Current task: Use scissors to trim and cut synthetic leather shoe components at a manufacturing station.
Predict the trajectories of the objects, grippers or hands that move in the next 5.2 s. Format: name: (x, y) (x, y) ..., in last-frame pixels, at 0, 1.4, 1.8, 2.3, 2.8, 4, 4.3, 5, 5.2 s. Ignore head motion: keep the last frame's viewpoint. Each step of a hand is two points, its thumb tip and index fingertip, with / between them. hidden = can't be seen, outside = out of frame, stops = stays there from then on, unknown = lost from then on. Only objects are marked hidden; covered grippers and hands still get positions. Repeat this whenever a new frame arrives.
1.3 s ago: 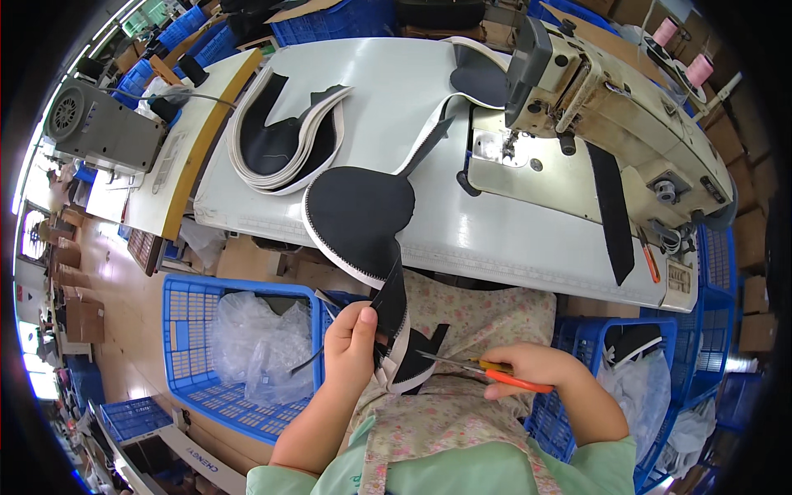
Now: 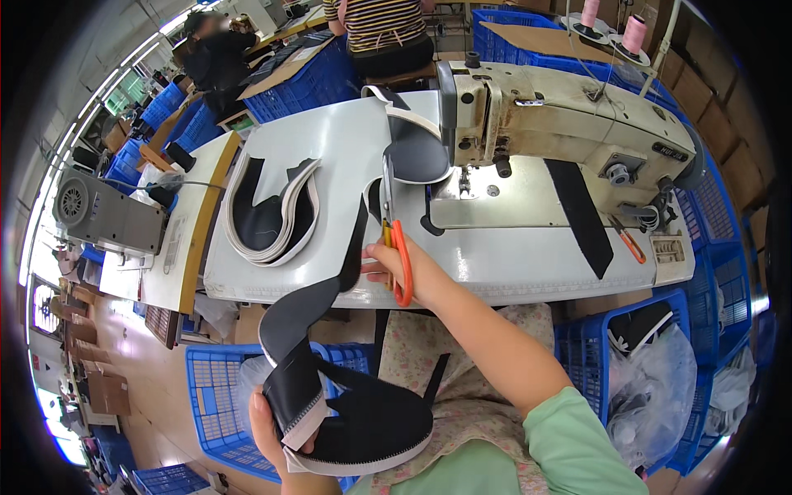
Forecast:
orange and yellow handled scissors: (392, 238) (406, 378) (450, 374) (474, 383) (501, 381) (394, 399) (398, 408) (455, 371) (491, 373)
chain of black shoe pieces with white trim: (361, 235) (356, 246) (358, 256) (362, 262) (358, 261) (362, 227) (371, 234) (364, 253) (363, 257)
bunch of cut black shoe pieces: (359, 423) (386, 372) (391, 386) (387, 378) (392, 384) (381, 368) (390, 365) (396, 388) (390, 380)
left hand: (244, 394)/(283, 391) (352, 326)/(371, 330) (360, 339)/(378, 346) (378, 350)/(387, 362) (366, 356)/(376, 372) (341, 321)/(364, 344) (362, 317)/(381, 338) (368, 339)/(382, 347) (370, 342)/(385, 352)
right hand: (370, 247)/(376, 252) (404, 378)/(397, 359) (448, 398)/(452, 362) (469, 408)/(482, 391) (487, 402)/(514, 381) (413, 396)/(411, 383) (417, 406)/(415, 394) (454, 394)/(458, 357) (487, 400)/(497, 376)

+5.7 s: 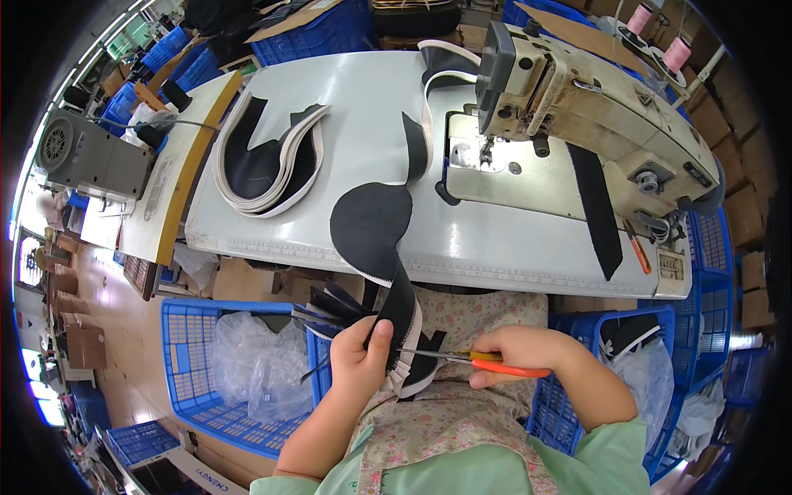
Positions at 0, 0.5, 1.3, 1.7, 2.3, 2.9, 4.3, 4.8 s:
orange and yellow handled scissors: (476, 360) (534, 338) (389, 302) (408, 382) (439, 382) (485, 362) (396, 144) (403, 321)
chain of black shoe pieces with white trim: (374, 222) (371, 220) (436, 151) (465, 192) (467, 198) (455, 203) (399, 225) (445, 163)
bunch of cut black shoe pieces: (386, 355) (397, 374) (364, 396) (388, 346) (396, 358) (363, 336) (352, 398) (354, 375)
left hand: (387, 321)/(388, 335) (347, 327)/(362, 339) (300, 333)/(322, 364) (356, 298)/(379, 318) (399, 301)/(407, 310) (395, 313)/(386, 323) (301, 364)/(310, 361) (322, 324)/(336, 354)
right hand: (471, 387)/(486, 368) (506, 358)/(523, 345) (399, 299)/(401, 283) (413, 379)/(420, 369) (439, 399)/(446, 372) (477, 397)/(501, 367) (397, 181)/(409, 173) (403, 326)/(411, 313)

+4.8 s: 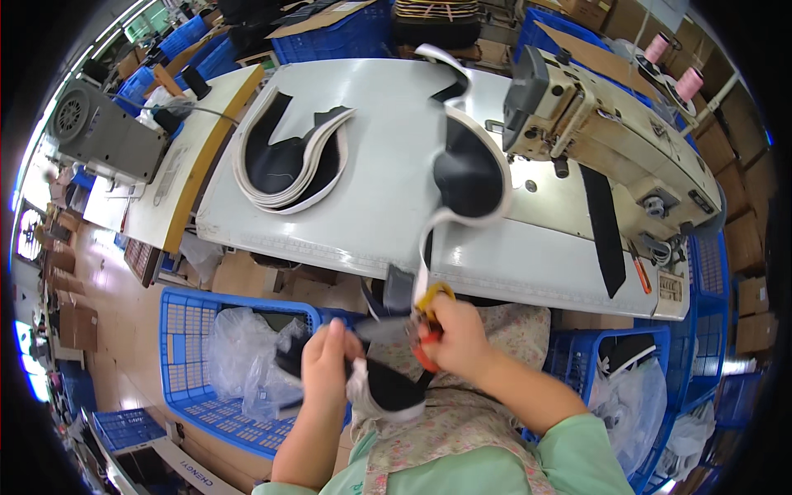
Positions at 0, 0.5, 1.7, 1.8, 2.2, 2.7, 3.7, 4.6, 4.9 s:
orange and yellow handled scissors: (417, 325) (408, 390) (481, 375) (482, 376) (513, 277) (421, 208) (418, 343) (464, 366) (466, 366)
chain of black shoe pieces with white trim: (468, 176) (488, 217) (461, 226) (461, 225) (440, 234) (405, 231) (465, 228) (462, 235) (467, 238)
bunch of cut black shoe pieces: (365, 377) (396, 348) (369, 349) (369, 350) (376, 374) (359, 404) (365, 353) (380, 354) (382, 352)
left hand: (336, 325)/(348, 356) (392, 303)/(396, 327) (400, 325)/(393, 336) (400, 326)/(392, 337) (370, 357)/(366, 367) (338, 385)/(351, 405) (391, 326)/(389, 321) (376, 321)/(387, 330) (379, 322)/(389, 332)
right hand: (416, 331)/(425, 318) (416, 392)/(422, 379) (470, 407)/(498, 382) (473, 407)/(505, 384) (489, 294)/(517, 277) (416, 232)/(428, 219) (421, 352)/(409, 319) (463, 386)/(477, 382) (466, 387)/(487, 383)

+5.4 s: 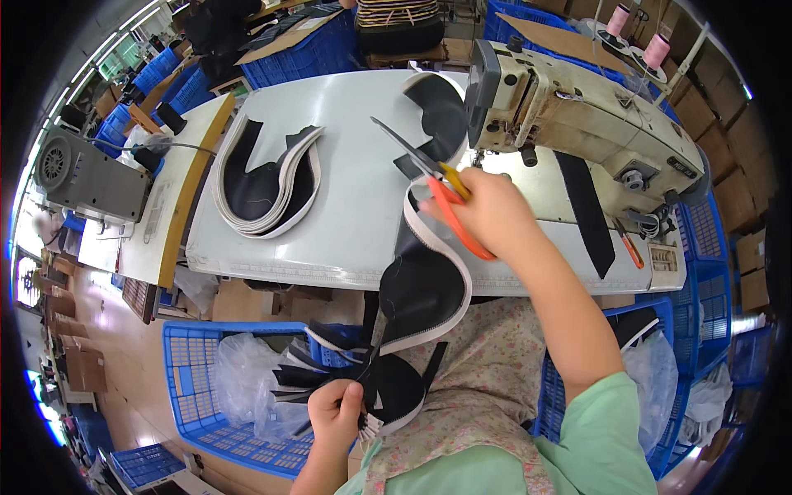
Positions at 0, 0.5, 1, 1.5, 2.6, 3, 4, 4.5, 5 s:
orange and yellow handled scissors: (439, 186) (413, 190) (412, 367) (417, 379) (468, 377) (470, 375) (409, 165) (405, 343) (404, 393)
chain of black shoe pieces with white trim: (423, 254) (389, 233) (450, 215) (448, 224) (452, 246) (454, 245) (414, 245) (429, 187) (444, 218)
bunch of cut black shoe pieces: (369, 386) (358, 400) (350, 357) (360, 351) (371, 360) (371, 358) (371, 385) (367, 374) (365, 355)
left hand: (355, 384)/(362, 396) (351, 397)/(356, 414) (350, 322)/(371, 342) (369, 322)/(380, 342) (377, 337)/(386, 342) (383, 336)/(392, 338) (339, 381)/(348, 390) (343, 334)/(363, 360) (356, 317)/(379, 338)
right hand: (426, 215)/(464, 204) (401, 222)/(413, 209) (409, 365)/(416, 356) (424, 370)/(431, 358) (472, 395)/(469, 394) (474, 397)/(475, 395) (409, 187)/(424, 182) (408, 342)/(413, 333) (413, 385)/(417, 374)

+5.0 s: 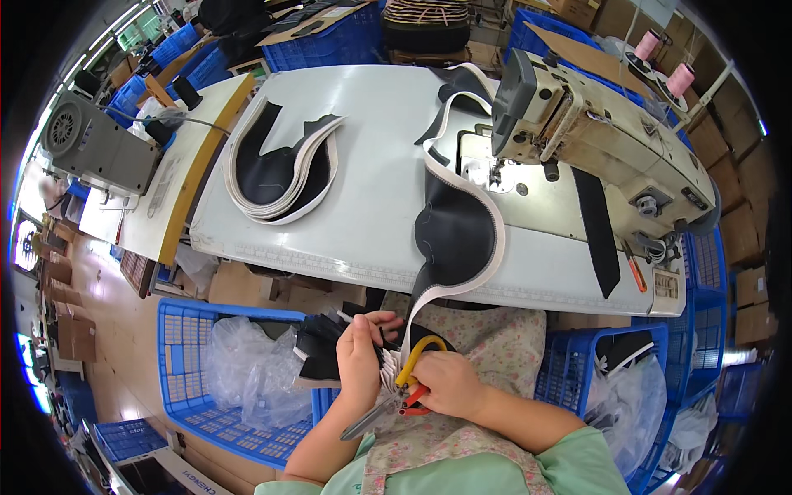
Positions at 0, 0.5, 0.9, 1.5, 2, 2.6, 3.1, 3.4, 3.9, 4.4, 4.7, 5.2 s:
orange and yellow handled scissors: (401, 395) (447, 387) (500, 377) (490, 380) (523, 275) (423, 203) (417, 389) (419, 386) (496, 375) (484, 372) (500, 381) (420, 175)
chain of black shoe pieces with white trim: (458, 223) (456, 231) (457, 232) (459, 233) (437, 246) (409, 242) (443, 215) (446, 213) (444, 217) (445, 220) (444, 222) (434, 256)
bunch of cut black shoe pieces: (365, 353) (367, 353) (364, 357) (364, 356) (370, 374) (368, 387) (348, 362) (351, 357) (359, 359) (359, 361) (357, 361) (358, 383)
left hand: (360, 315)/(381, 337) (393, 320)/(397, 334) (400, 328)/(404, 335) (406, 332)/(404, 337) (376, 358)/(377, 367) (360, 382)/(368, 406) (363, 317)/(382, 343) (374, 313)/(389, 332) (398, 325)/(397, 343) (404, 329)/(398, 346) (398, 330)/(396, 348) (378, 384)/(376, 395)
right hand: (411, 387)/(417, 377) (440, 408)/(450, 381) (497, 410)/(521, 379) (479, 408)/(521, 388) (493, 289)/(522, 279) (414, 219)/(424, 208) (413, 382)/(415, 373) (418, 387)/(417, 374) (495, 412)/(516, 382) (479, 406)/(510, 383) (500, 412)/(533, 386) (426, 193)/(444, 186)

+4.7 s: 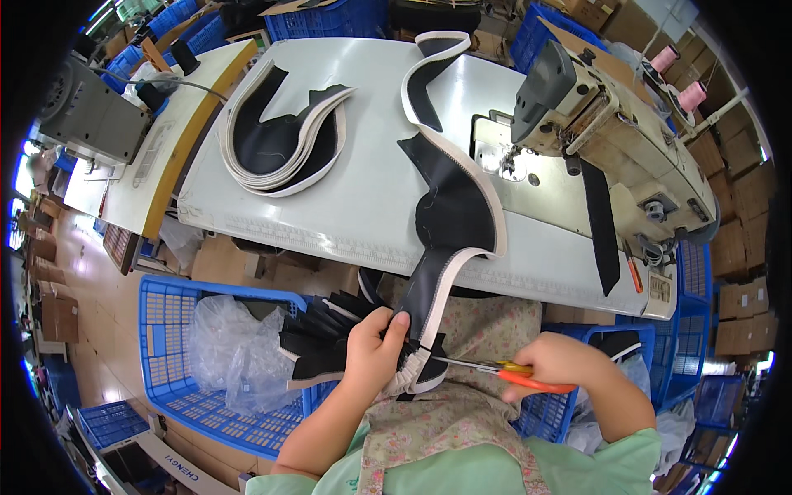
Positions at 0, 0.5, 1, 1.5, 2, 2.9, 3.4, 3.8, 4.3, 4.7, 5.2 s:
orange and yellow handled scissors: (505, 371) (437, 154) (425, 299) (412, 381) (483, 356) (496, 355) (544, 326) (442, 143) (445, 248) (426, 368) (442, 360)
chain of black shoe pieces with white trim: (458, 204) (447, 239) (442, 180) (467, 195) (460, 200) (459, 200) (452, 210) (457, 232) (451, 180) (472, 204) (461, 217)
bunch of cut black shoe pieces: (359, 346) (359, 371) (359, 372) (356, 346) (364, 347) (367, 348) (369, 353) (372, 371) (373, 373) (352, 349) (359, 351)
left hand: (404, 315)/(401, 334) (381, 371)/(377, 383) (379, 363)/(381, 381) (369, 302)/(380, 327) (395, 303)/(400, 315) (408, 316)/(405, 323) (391, 328)/(393, 336) (378, 367)/(379, 373) (378, 357)/(380, 381) (372, 303)/(383, 329) (382, 308)/(389, 328)
right hand: (506, 402)/(536, 377) (441, 173)/(460, 168) (420, 294)/(431, 284) (415, 376)/(422, 369) (476, 395)/(481, 354) (489, 384)/(530, 361) (529, 355)/(558, 336) (437, 170)/(460, 166) (420, 266)/(429, 252) (422, 368)/(423, 355) (435, 362)/(433, 344)

